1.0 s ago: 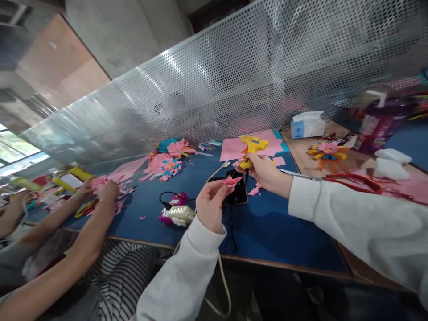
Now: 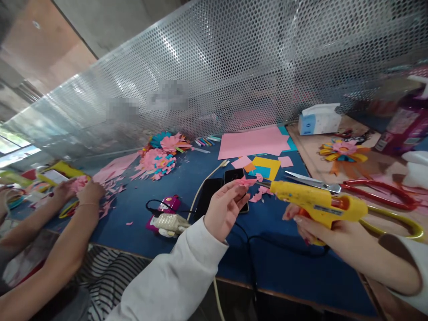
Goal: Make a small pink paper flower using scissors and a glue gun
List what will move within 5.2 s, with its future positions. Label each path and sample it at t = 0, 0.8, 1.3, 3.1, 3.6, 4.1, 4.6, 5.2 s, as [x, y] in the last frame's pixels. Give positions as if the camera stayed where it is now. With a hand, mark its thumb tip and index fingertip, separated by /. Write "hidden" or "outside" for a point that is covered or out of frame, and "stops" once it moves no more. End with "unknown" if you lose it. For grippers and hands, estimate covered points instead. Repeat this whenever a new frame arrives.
yellow glue gun: [320, 205] [313, 206] [313, 206] [190, 168] stops
pink folded paper flower: [247, 183] [249, 189] [250, 187] [267, 161] [284, 173] [306, 198] [307, 200] [311, 202]
small pink folded paper petal: hidden hidden hidden [288, 186] [284, 190] [331, 222] [335, 205] [334, 206]
left hand: [241, 186]/[238, 183] [247, 192]/[242, 190] [246, 192]/[240, 189] [269, 160]/[267, 164] [285, 177]/[276, 180] [301, 201]/[297, 198] [305, 201]/[299, 199] [307, 208]/[302, 206]
right hand: [294, 217]/[289, 216] [291, 217]/[304, 237] [290, 217]/[309, 240] [274, 170]/[273, 162] [285, 189]/[285, 189] [339, 229]/[333, 229] [334, 213]/[329, 206] [334, 212]/[329, 197]

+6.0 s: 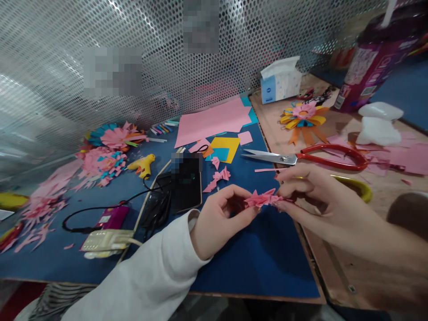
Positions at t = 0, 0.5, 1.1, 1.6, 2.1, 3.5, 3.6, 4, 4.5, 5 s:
pink folded paper flower: [262, 200] [264, 207] [268, 210] [265, 201] [264, 200] [270, 217] [271, 218] [268, 213] [267, 201] [272, 206]
left hand: [262, 209]/[256, 201] [258, 211]/[261, 209] [257, 211]/[260, 210] [261, 208]/[256, 205] [263, 208]/[257, 206] [263, 217]/[268, 219] [264, 218]/[269, 218] [265, 219]/[263, 209] [265, 205]/[256, 206] [267, 206]/[260, 206]
right hand: [279, 202]/[278, 183] [284, 210]/[277, 194] [286, 215]/[275, 201] [277, 208]/[276, 214] [275, 207]/[272, 210] [280, 219]/[273, 225] [281, 219]/[272, 223] [282, 214]/[277, 219] [270, 206]/[266, 207] [274, 205]/[275, 212]

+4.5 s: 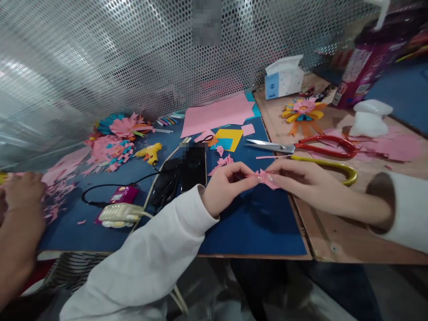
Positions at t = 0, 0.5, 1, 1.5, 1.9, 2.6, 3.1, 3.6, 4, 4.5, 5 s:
pink folded paper flower: [265, 178] [269, 183] [272, 185] [269, 180] [267, 182] [268, 188] [268, 186] [269, 192] [266, 191] [270, 197] [269, 197]
left hand: [264, 182]/[256, 183] [265, 182]/[259, 184] [269, 190]/[263, 186] [266, 183]/[257, 181] [266, 186]/[262, 186] [265, 188]/[263, 191] [264, 185]/[261, 184] [266, 196]/[266, 196] [265, 194]/[261, 201] [264, 195]/[265, 196] [265, 195]/[255, 159]
right hand: [268, 180]/[264, 185] [271, 181]/[272, 189] [275, 186]/[272, 191] [265, 191]/[267, 185] [265, 186]/[271, 195] [266, 194]/[277, 203] [265, 197]/[270, 198] [269, 195]/[274, 207] [272, 191]/[272, 199] [280, 162]/[274, 163] [282, 160]/[270, 151]

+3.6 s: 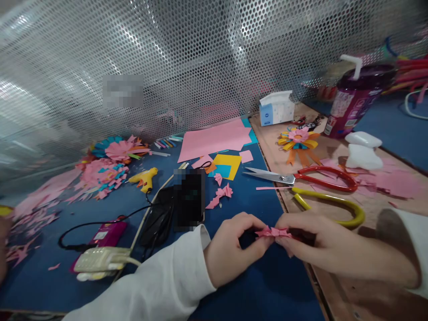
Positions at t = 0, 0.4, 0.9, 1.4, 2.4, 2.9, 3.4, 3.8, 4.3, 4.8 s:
pink folded paper flower: [274, 233] [271, 231] [276, 237] [275, 241] [280, 280] [278, 279] stops
thin pink paper strip: [266, 188] [266, 188] [266, 188] [263, 181] [259, 208] [259, 208] [261, 207] [262, 206] [263, 203] [260, 210]
left hand: [272, 238]/[271, 236] [271, 236]/[266, 244] [269, 236]/[270, 236] [271, 242]/[256, 192] [273, 275]/[278, 222] [269, 272]/[279, 220] [268, 272]/[280, 219] [269, 273]/[279, 218] [268, 267]/[280, 216] [269, 269]/[280, 220]
right hand: [276, 238]/[281, 251] [278, 235]/[278, 242] [283, 195]/[276, 194] [285, 194]/[271, 182] [281, 216]/[283, 229] [282, 218]/[279, 225] [286, 217]/[280, 224] [285, 217]/[280, 223] [284, 214]/[277, 218] [279, 214]/[280, 223]

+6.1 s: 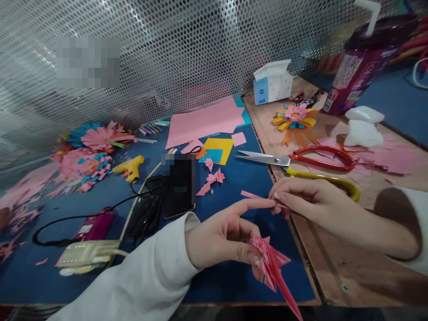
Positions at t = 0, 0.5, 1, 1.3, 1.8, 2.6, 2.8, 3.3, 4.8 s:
pink folded paper flower: [272, 264] [272, 253] [272, 244] [274, 252] [260, 208] [269, 223] [265, 221] [263, 220] [261, 218]
left hand: [263, 258]/[275, 204] [262, 254]/[274, 203] [266, 250]/[276, 209] [265, 255]/[273, 220] [262, 214]/[253, 208] [261, 223]/[259, 225] [263, 226]/[259, 229] [267, 228]/[257, 231] [270, 229]/[261, 233]
right hand: [274, 198]/[275, 212] [292, 171]/[296, 183] unknown

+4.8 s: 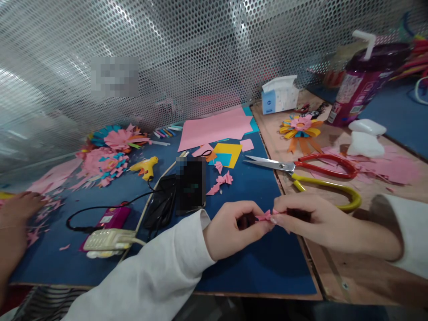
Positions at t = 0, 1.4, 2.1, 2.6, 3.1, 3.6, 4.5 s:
pink folded paper flower: [267, 216] [281, 230] [287, 253] [291, 295] [289, 238] [277, 247] [272, 208]
left hand: [274, 225]/[266, 230] [274, 235]/[271, 241] [286, 260]/[282, 232] [291, 267]/[282, 241] [275, 228]/[278, 242] [282, 232]/[267, 239] [268, 209]/[254, 216]
right hand: [272, 218]/[285, 230] [270, 236]/[288, 240] [291, 261]/[314, 277] [297, 289]/[324, 280] [295, 268]/[310, 269] [306, 263]/[285, 246] [282, 225]/[278, 215]

